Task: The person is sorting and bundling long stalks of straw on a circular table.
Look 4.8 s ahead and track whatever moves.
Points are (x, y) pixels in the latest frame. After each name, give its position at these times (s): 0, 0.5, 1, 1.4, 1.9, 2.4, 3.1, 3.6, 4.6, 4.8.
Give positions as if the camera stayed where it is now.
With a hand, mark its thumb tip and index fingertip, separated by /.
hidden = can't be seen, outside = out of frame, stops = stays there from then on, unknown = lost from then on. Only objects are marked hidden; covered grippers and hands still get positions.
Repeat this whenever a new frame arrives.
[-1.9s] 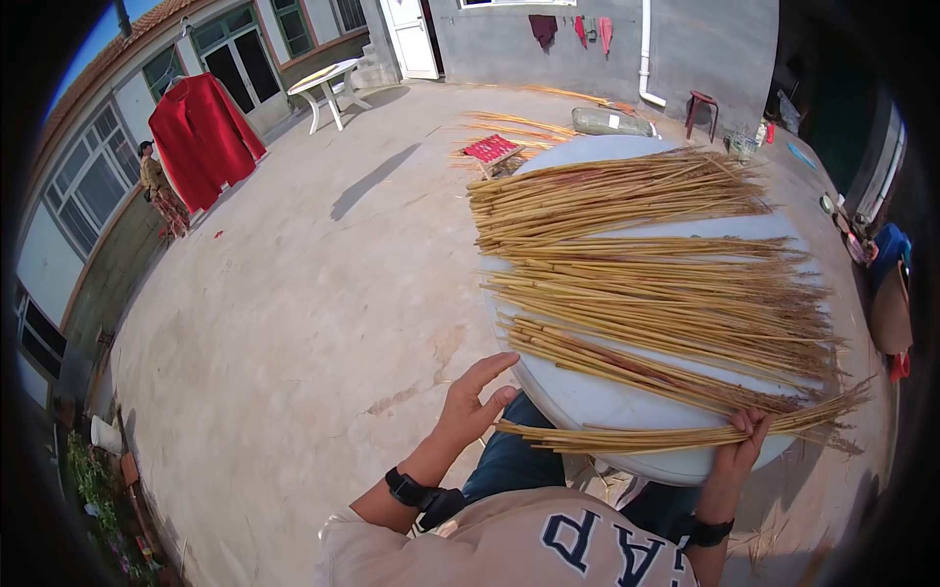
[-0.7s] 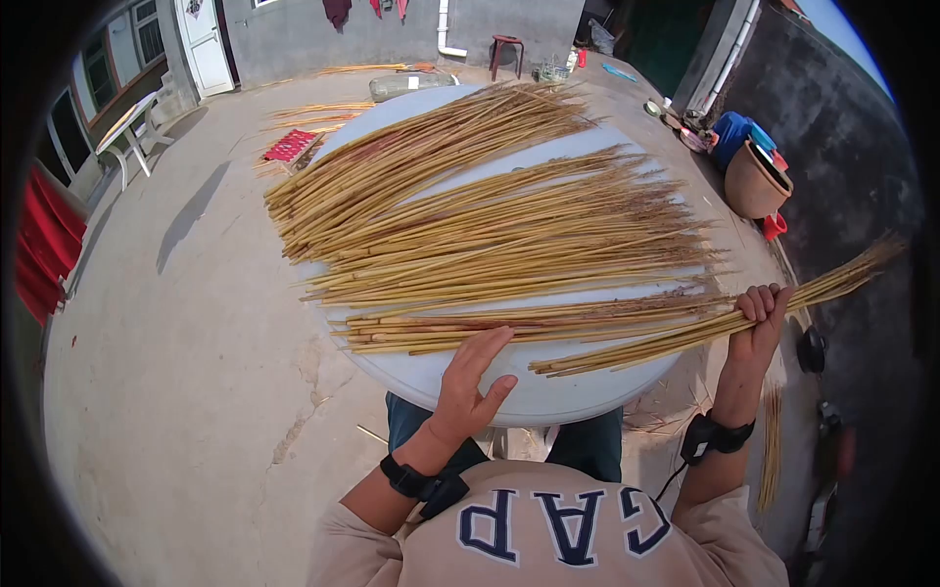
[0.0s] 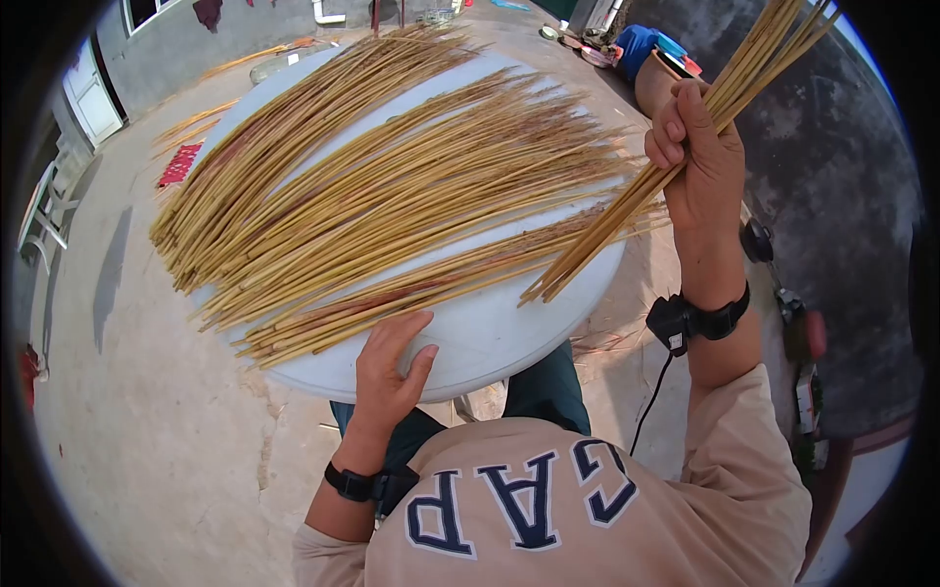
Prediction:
bundle of straw stalks: (705, 117) (655, 160) (629, 202) (636, 211) (571, 277) (554, 261) (547, 237) (564, 249) stops
single straw stalk: hidden hidden hidden hidden hidden hidden hidden (417, 180) (441, 162) (487, 211)
left hand: (430, 349)/(426, 318) (431, 352)/(424, 320) (429, 355)/(420, 324) (428, 356)/(421, 325) (415, 344)/(411, 317) (427, 350)/(429, 319) (364, 274)/(366, 259) (333, 238)/(331, 230) (332, 230)/(330, 233) (370, 264)/(373, 263)
right hand: (691, 91)/(681, 93) (636, 135)/(624, 125) (624, 161)/(618, 141) (644, 160)/(626, 150) (580, 233)/(563, 244) (555, 244)/(538, 253) (551, 244)/(532, 255) (551, 244)/(531, 255) (548, 245)/(529, 255) (548, 245)/(525, 249)

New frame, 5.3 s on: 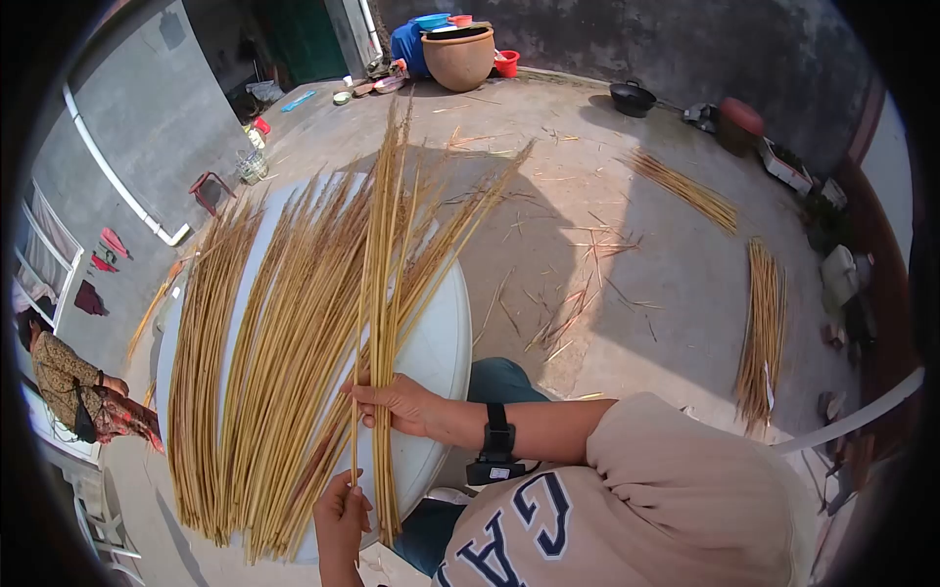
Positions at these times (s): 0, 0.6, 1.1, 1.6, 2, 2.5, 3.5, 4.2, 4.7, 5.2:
bundle of straw stalks: (382, 330) (423, 305) (433, 298) (410, 321) (410, 330) (412, 335) (405, 334) (397, 350) stops
single straw stalk: hidden hidden hidden hidden (308, 353) (308, 344) (365, 356) (391, 367) hidden hidden
left hand: (375, 472)/(377, 457) (298, 456)/(288, 431) (296, 431)/(269, 404) (281, 436)/(274, 433) (270, 433)/(264, 434) (262, 423)/(261, 421) (344, 418)/(343, 418) (384, 437)/(379, 433) (297, 443)/(293, 435) (290, 432)/(291, 429)

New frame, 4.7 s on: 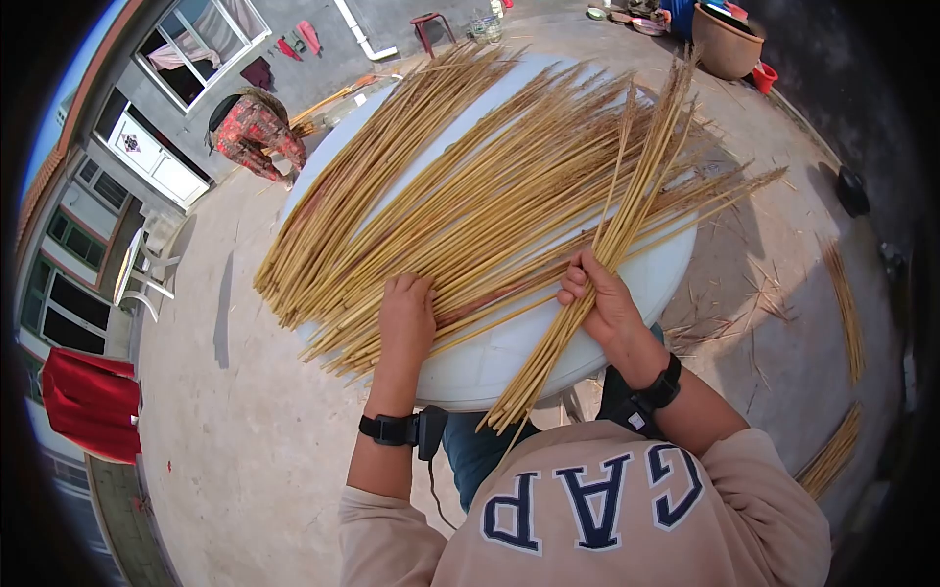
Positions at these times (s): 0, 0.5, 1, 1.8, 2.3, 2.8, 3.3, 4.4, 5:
single straw stalk: hidden hidden hidden hidden hidden hidden hidden (454, 261) (440, 188)
left hand: (432, 289)/(433, 280) (426, 276)/(429, 274) (432, 279)/(429, 277) (413, 296)/(410, 293) (431, 300)/(423, 292) (420, 294)/(412, 295) (411, 298)/(413, 291) (408, 307)/(395, 313) (371, 306)/(371, 298)

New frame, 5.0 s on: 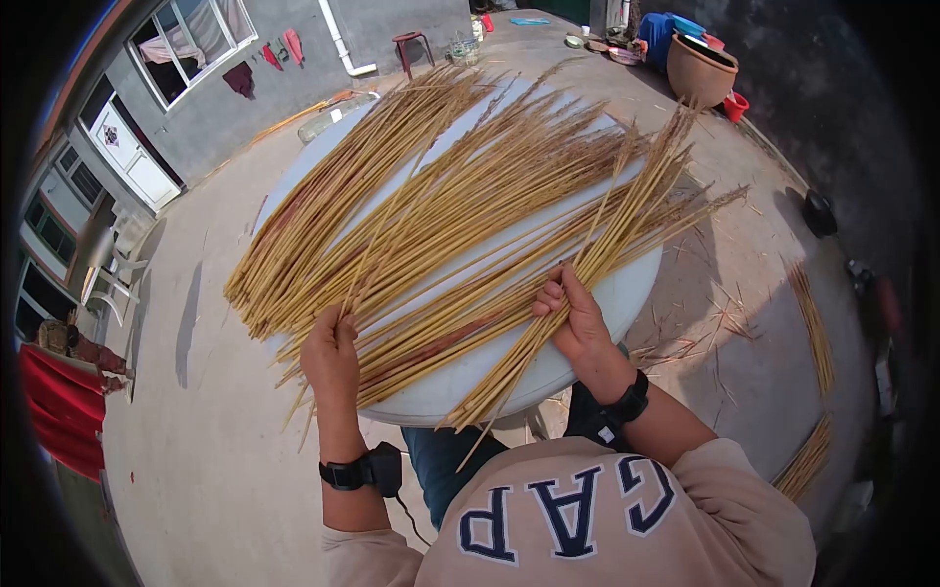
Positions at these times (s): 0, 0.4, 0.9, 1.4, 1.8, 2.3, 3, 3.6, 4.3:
bundle of straw stalks: (593, 264) (585, 265) (593, 262) (605, 256) (608, 260) (689, 214) (561, 169) (576, 171) (505, 211)
single straw stalk: (419, 205) (587, 283) (584, 266) hidden hidden hidden hidden hidden hidden
left hand: (346, 319)/(346, 311) (493, 348)/(494, 337) (494, 345)/(493, 343) (472, 354)/(486, 337) (440, 353)/(459, 325) (427, 343)/(454, 311) (423, 344)/(450, 314) (424, 345)/(452, 313) (417, 337)/(396, 299)
right hand: (571, 266)/(557, 276) (560, 274)/(542, 269) (563, 273)/(536, 265) (568, 266)/(558, 279) (578, 259)/(570, 274) (685, 179)/(676, 189) (524, 166)/(521, 166) (541, 170)/(537, 160) (482, 193)/(489, 214)

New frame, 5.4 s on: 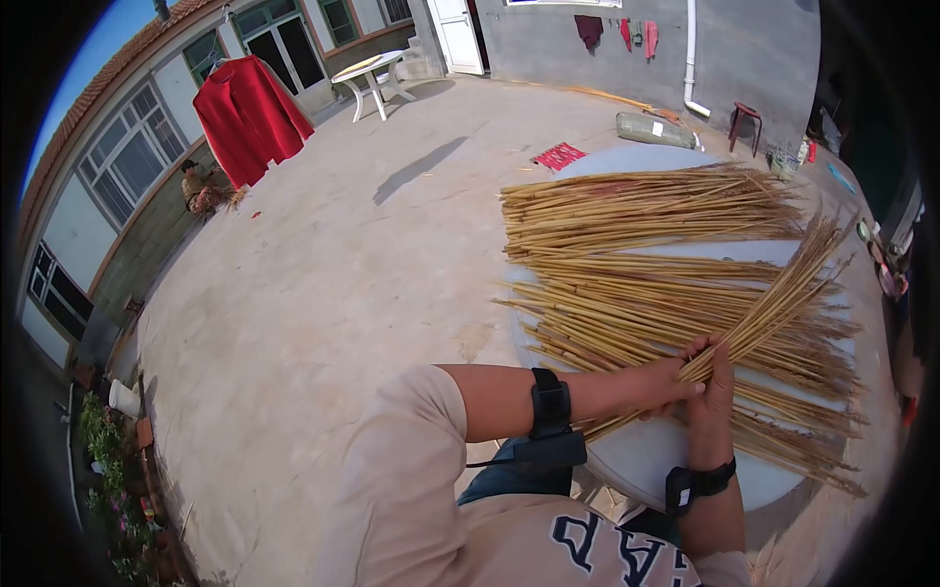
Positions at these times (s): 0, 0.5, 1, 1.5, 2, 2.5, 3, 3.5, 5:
bundle of straw stalks: (727, 345) (724, 310) (686, 196) (679, 182) (695, 203) (695, 202) (683, 200) hidden hidden
left hand: (699, 386)/(686, 390) (698, 344)/(691, 349) (595, 219)/(579, 203) (604, 201)/(590, 185) (605, 229)/(602, 208) (611, 224)/(613, 202) (600, 229)/(607, 198) (649, 415)/(664, 368) (647, 427)/(663, 373)
right hand: (722, 342)/(713, 342) (728, 337)/(704, 313) (717, 339)/(695, 325) (714, 337)/(695, 324) (710, 338)/(691, 329) (709, 339)/(692, 327) (714, 336)/(697, 327) (724, 332)/(707, 325) (707, 433)/(721, 404)

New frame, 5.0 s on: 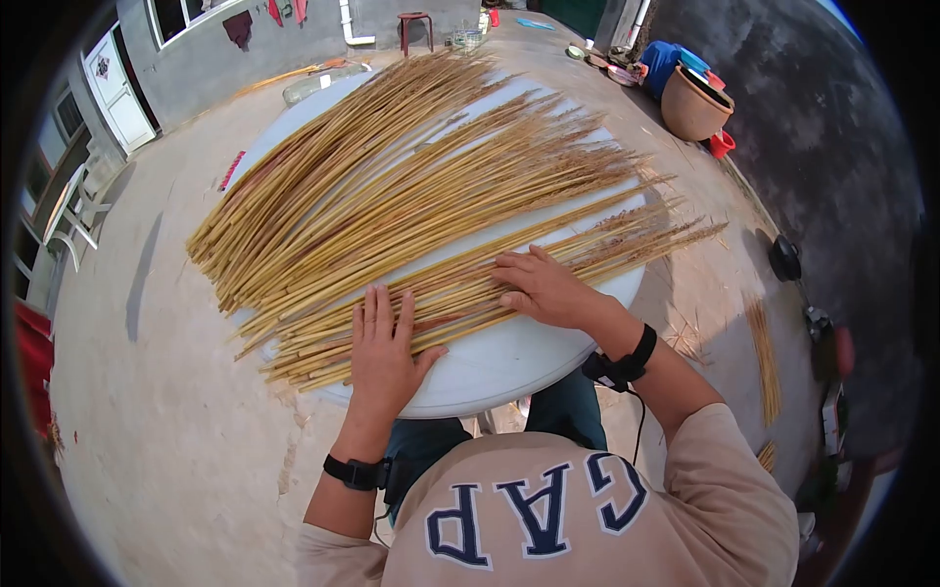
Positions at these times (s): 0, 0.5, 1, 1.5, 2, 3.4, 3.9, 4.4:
single straw stalk: hidden hidden hidden hidden hidden (422, 219) (416, 223) (394, 191)
right hand: (505, 306)/(496, 272) (492, 273)/(482, 236) (484, 263)/(471, 229) (465, 250)/(457, 227) (456, 228)/(454, 227) (464, 208)/(456, 204) (455, 216)/(448, 210) (457, 202)/(454, 195)

